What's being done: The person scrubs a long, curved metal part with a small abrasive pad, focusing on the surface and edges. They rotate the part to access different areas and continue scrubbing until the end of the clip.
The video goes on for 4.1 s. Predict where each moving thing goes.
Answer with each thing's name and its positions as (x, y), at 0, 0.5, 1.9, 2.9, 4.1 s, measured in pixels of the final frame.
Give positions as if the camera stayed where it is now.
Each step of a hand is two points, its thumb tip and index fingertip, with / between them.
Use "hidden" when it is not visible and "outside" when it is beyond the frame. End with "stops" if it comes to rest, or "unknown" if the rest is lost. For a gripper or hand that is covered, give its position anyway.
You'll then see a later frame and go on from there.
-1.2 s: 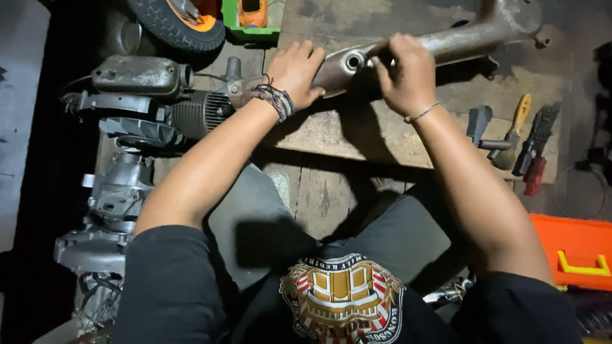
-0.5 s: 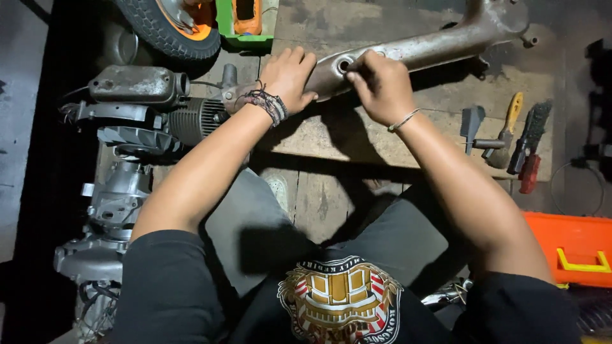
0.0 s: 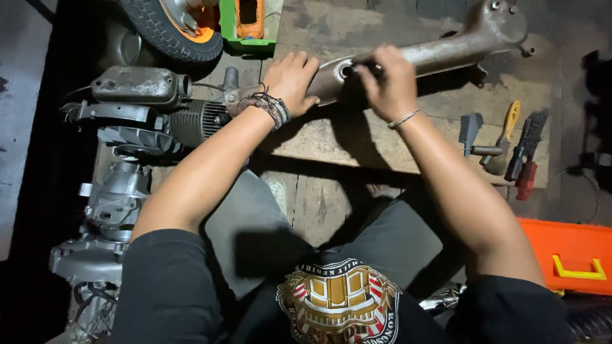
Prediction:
long curved metal part: (378, 65) (377, 64) (374, 64) (366, 72) (361, 57)
small dark abrasive pad: (366, 63) (360, 61) (377, 41) hidden (264, 113)
left hand: (317, 99)/(314, 65) (316, 98)/(313, 65) (316, 90)/(309, 54) (226, 105)/(218, 94) (225, 109)/(221, 102)
right hand: (358, 63)/(372, 71) (353, 61)/(364, 65) (363, 39)/(371, 45) (312, 105)/(312, 95) (266, 120)/(266, 123)

